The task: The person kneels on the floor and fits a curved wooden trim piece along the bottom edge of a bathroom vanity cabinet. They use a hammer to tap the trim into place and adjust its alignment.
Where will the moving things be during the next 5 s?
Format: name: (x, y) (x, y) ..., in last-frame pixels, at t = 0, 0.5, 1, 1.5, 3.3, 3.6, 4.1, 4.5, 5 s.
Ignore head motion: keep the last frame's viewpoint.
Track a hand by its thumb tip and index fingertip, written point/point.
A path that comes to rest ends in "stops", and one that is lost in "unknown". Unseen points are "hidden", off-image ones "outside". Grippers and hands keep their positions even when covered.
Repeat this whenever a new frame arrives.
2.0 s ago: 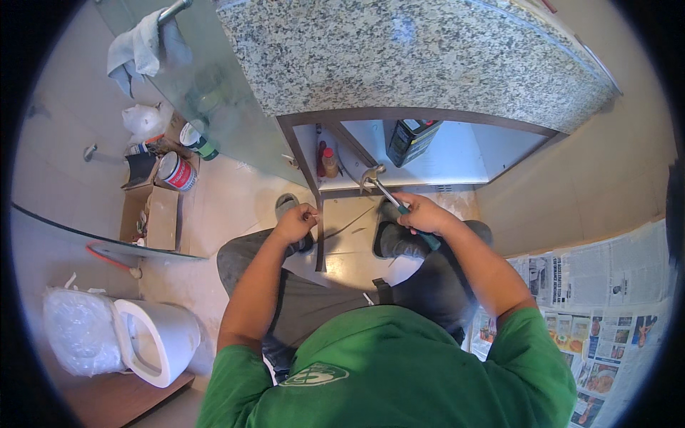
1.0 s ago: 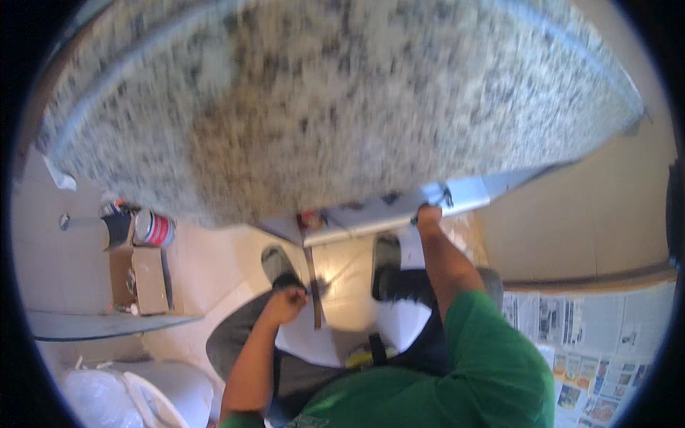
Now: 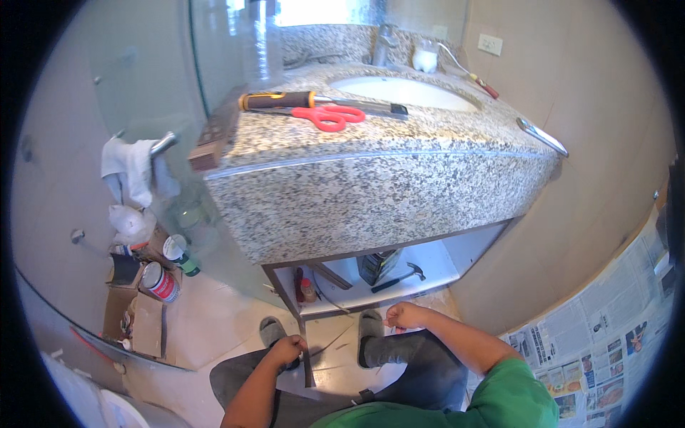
short dark wooden trim piece: (217, 131) (217, 131) (229, 148) (253, 136) (336, 330) (330, 325) (328, 320) stops
left hand: (304, 345)/(303, 348) (306, 348)/(302, 343) (310, 341)/(304, 339) (312, 340)/(306, 337) (321, 328)/(323, 325) (317, 323)/(320, 319) (316, 318)/(320, 316) stops
right hand: (387, 324)/(390, 326) (354, 306)/(351, 308) (201, 136)/(237, 132) (234, 117)/(257, 112) (443, 343)/(447, 330) (440, 336)/(445, 325) stops

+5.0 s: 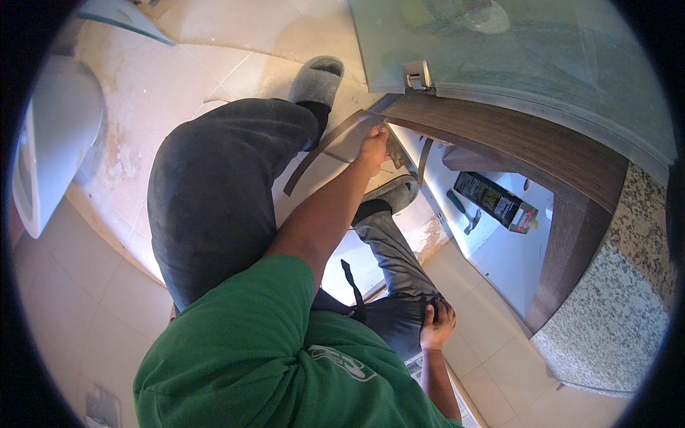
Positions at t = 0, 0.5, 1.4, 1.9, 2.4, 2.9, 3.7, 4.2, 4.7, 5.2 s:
short dark wooden trim piece: (394, 150) (393, 146) (393, 148) (384, 167) (388, 163) (391, 149) stops
left hand: (387, 129)/(388, 129) (388, 133)/(388, 130) (386, 132)/(390, 133) (378, 119)/(380, 116) (374, 99)/(373, 105) (389, 140)/(386, 142) (388, 135)/(388, 141) (386, 133)/(388, 141) (388, 136)/(390, 139) (390, 140)/(391, 142)
right hand: (429, 307)/(436, 303) (426, 228)/(419, 228) (403, 157)/(393, 154) (400, 179)/(393, 178) (404, 175)/(393, 175) (402, 159)/(391, 157) (401, 159)/(392, 157) (399, 157)/(391, 151) stops

